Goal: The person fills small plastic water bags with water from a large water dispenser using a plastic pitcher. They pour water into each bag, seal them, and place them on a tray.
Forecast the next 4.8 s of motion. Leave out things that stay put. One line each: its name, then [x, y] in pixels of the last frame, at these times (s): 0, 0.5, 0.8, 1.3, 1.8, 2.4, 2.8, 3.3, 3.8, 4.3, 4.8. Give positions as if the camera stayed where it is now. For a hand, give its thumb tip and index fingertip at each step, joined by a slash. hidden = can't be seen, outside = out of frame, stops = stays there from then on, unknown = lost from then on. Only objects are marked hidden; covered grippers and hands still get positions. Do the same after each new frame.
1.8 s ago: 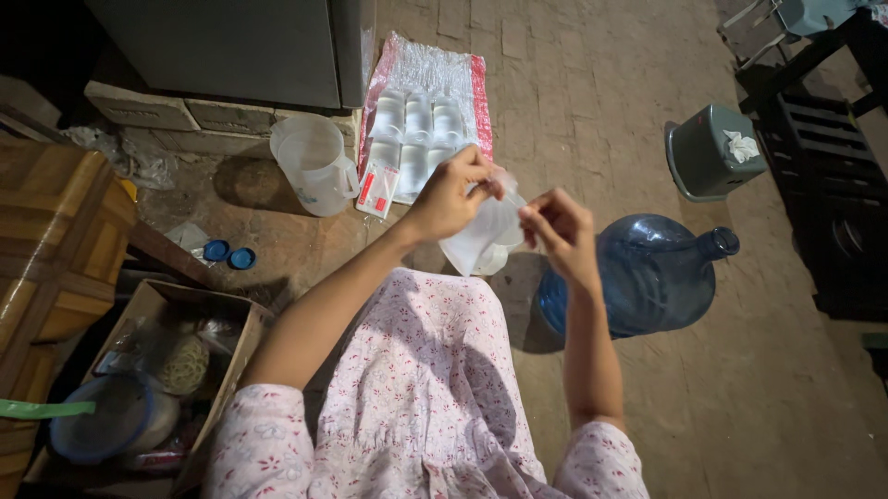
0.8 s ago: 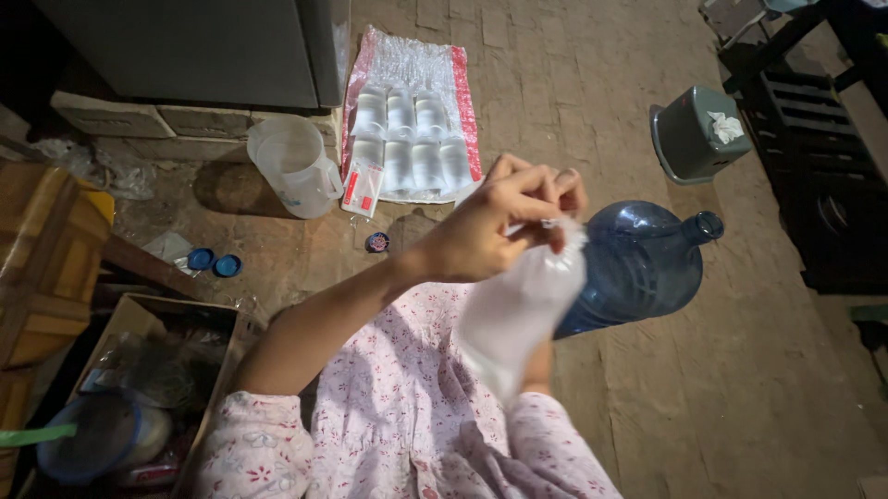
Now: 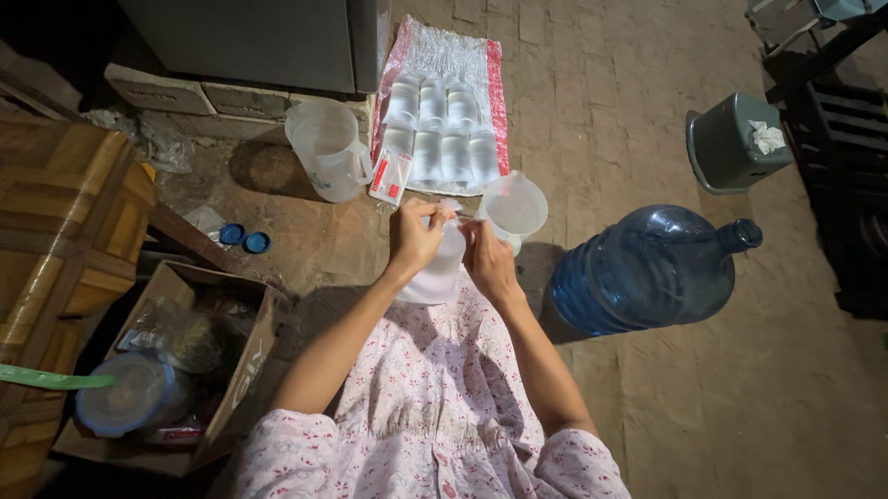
small clear water-filled plastic bag: [437, 262] [447, 271] [447, 274] stops
left hand: [446, 212]/[450, 210] [466, 229]/[463, 227] [468, 230]/[464, 227] [464, 229]/[463, 227] [470, 232]/[468, 234] [471, 229]/[470, 231] [475, 236]/[480, 244] [475, 239]/[475, 232] stops
right hand: [467, 231]/[468, 227] [472, 237]/[483, 234] [464, 240]/[482, 234] [470, 234]/[476, 236] [471, 248]/[472, 238] [482, 250]/[474, 232] [492, 248]/[490, 245] [490, 247]/[491, 241] [483, 244]/[490, 240] [480, 229]/[491, 223] [479, 245]/[487, 237]

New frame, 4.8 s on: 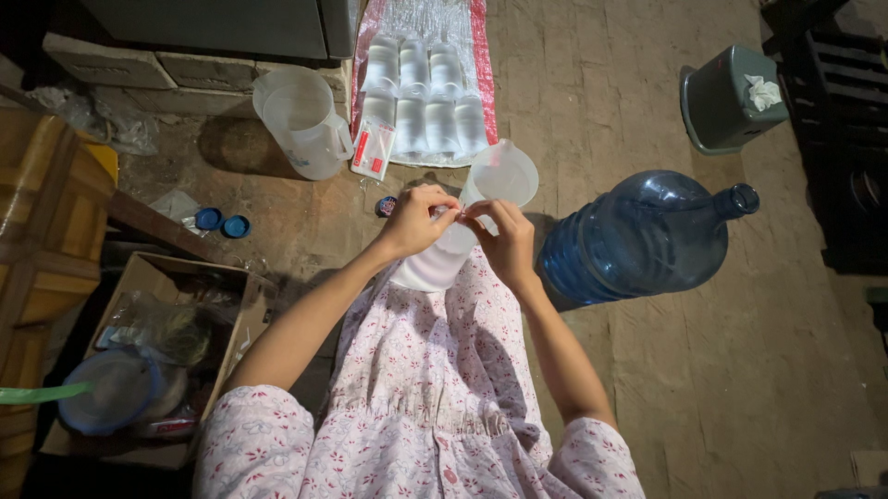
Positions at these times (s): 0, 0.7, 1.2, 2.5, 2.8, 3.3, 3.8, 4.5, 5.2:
left hand: [456, 212]/[457, 210] [457, 213]/[456, 210] [461, 214]/[453, 192] [437, 235]/[444, 226] [435, 222]/[438, 219] [453, 212]/[443, 207] [453, 215]/[456, 203] [457, 225]/[450, 224] [453, 231]/[454, 228]
right hand: [465, 221]/[473, 213] [463, 219]/[469, 213] [467, 220]/[464, 220] [471, 232]/[470, 224] [470, 232]/[467, 228] [461, 236]/[460, 231] [461, 230]/[464, 224] [467, 227]/[467, 220] [469, 215]/[486, 204]

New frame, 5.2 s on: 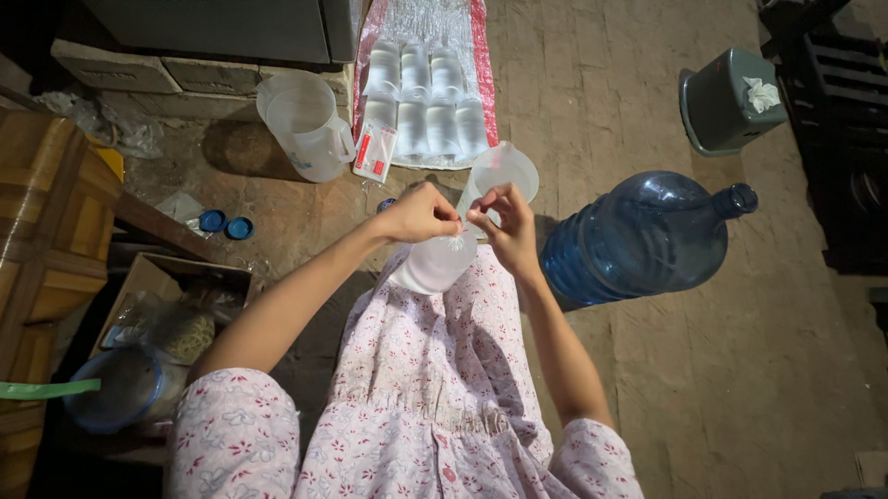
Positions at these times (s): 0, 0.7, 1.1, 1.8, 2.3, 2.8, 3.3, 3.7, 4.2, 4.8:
left hand: [453, 231]/[454, 228] [461, 235]/[456, 237] [459, 232]/[458, 229] [458, 239]/[454, 233] [437, 231]/[433, 235] [426, 233]/[422, 237] [438, 224]/[438, 220] [454, 234]/[448, 234] [469, 225]/[475, 212] [458, 222]/[458, 216]
right hand: [468, 215]/[485, 204] [463, 237]/[475, 231] [465, 238]/[467, 234] [466, 239]/[466, 243] [462, 242]/[468, 243] [458, 247]/[466, 248] [469, 238]/[462, 234] [461, 239]/[459, 228] [463, 234]/[466, 223] [466, 225]/[468, 217]

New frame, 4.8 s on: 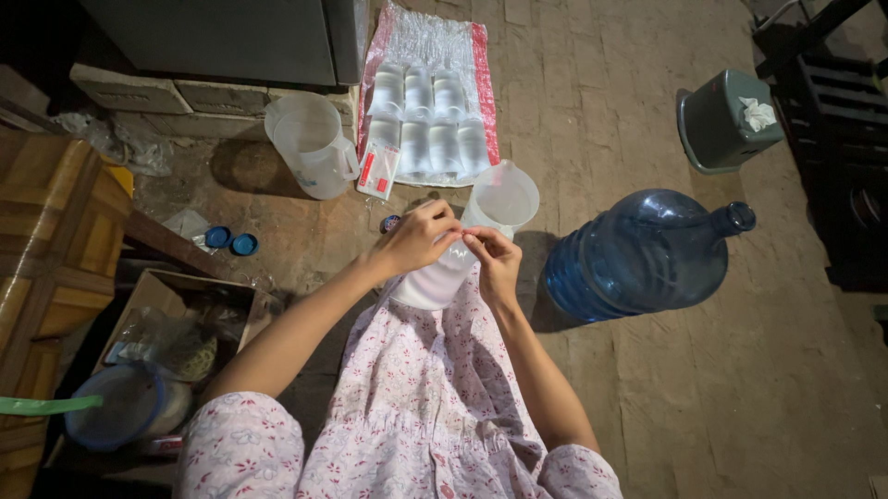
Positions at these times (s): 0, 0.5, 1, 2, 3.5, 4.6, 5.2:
small clear water-filled plastic bag: [436, 276] [437, 276] [438, 279] [437, 279] [439, 275] [433, 264] [428, 247]
left hand: [458, 237]/[458, 231] [455, 239]/[461, 233] [457, 242]/[458, 235] [455, 239]/[454, 234] [440, 247]/[451, 244] [454, 217]/[454, 213] [431, 243]/[432, 237]
right hand: [466, 240]/[469, 232] [474, 241]/[480, 242] [468, 242]/[478, 234] [462, 240]/[463, 237] [469, 242]/[474, 242] [454, 273]/[452, 221] [436, 228]/[443, 224]

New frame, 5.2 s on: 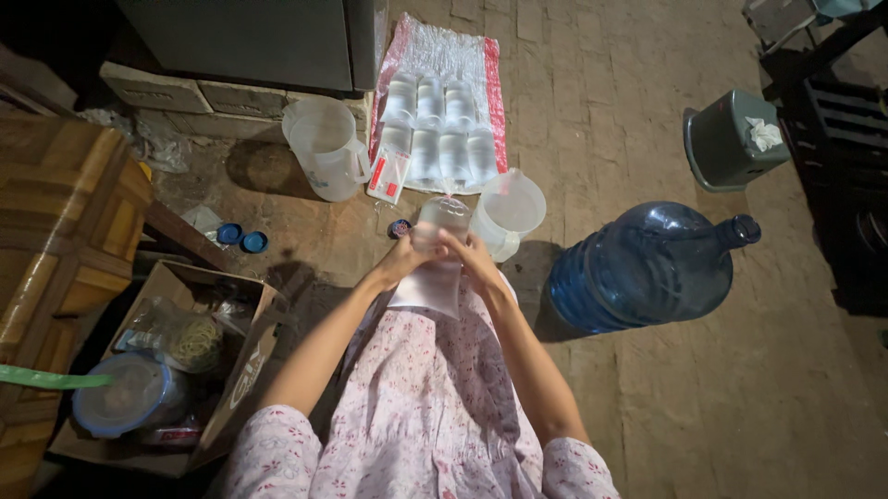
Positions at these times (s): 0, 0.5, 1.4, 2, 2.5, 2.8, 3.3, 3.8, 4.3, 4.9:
small clear water-filled plastic bag: [436, 255] [434, 206] [423, 157] [419, 148] stops
left hand: [439, 251]/[441, 245] [442, 184]/[435, 192] [421, 158]/[405, 155] [419, 153]/[403, 147] [423, 163]/[411, 145] [438, 175]/[432, 150] [511, 219]/[514, 189] [632, 263]/[644, 235] [657, 264]/[683, 235] [608, 242]/[619, 209]
right hand: [445, 236]/[451, 232] [449, 206]/[450, 192] [427, 155]/[428, 158] [421, 149]/[430, 148] [421, 163]/[440, 146] [441, 175]/[462, 149] [514, 215]/[539, 194] [644, 251]/[695, 261] [684, 240]/[708, 238] [648, 221]/[678, 222]

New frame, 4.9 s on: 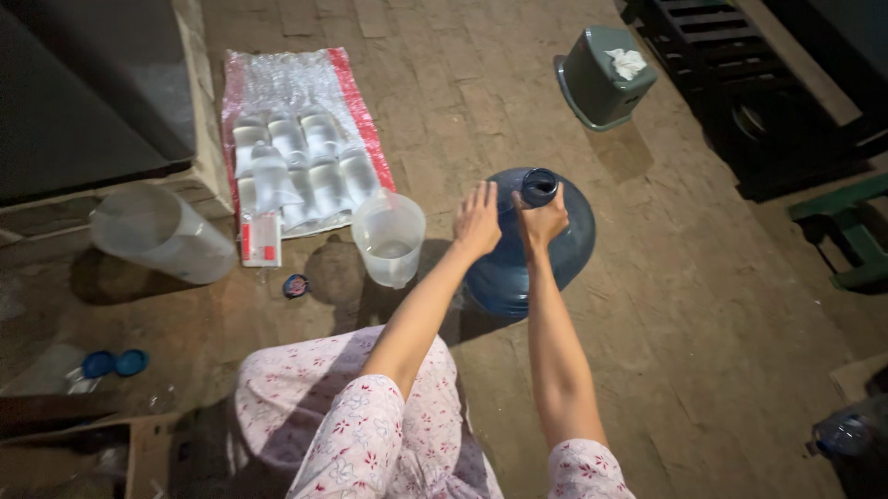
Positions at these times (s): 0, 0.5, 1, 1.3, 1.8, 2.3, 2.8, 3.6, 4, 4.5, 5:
translucent plastic pitcher: [390, 237] [380, 240] [340, 245] [279, 259] [229, 283] [224, 288] [220, 285] [215, 286] stops
large blue water jug: [529, 241] [490, 238] [472, 238] [447, 245] [427, 255] [425, 256] [430, 250] stops
left hand: [490, 224]/[488, 185] [368, 250]/[329, 238] [321, 255]/[305, 228] [267, 268]/[238, 240] [251, 279]/[230, 253] [258, 275]/[235, 253] [271, 266]/[240, 248] [258, 272]/[234, 249] [246, 275]/[222, 252] [259, 277]/[233, 253] [259, 274]/[230, 249]
right hand: [514, 193]/[544, 185] [460, 190]/[487, 180] [413, 210]/[427, 174] [360, 235]/[365, 208] [318, 275]/[305, 249] [311, 277]/[300, 256] [303, 269]/[299, 259] [310, 273]/[299, 258] [315, 283]/[303, 261] [315, 277]/[300, 260] [314, 274]/[303, 262]

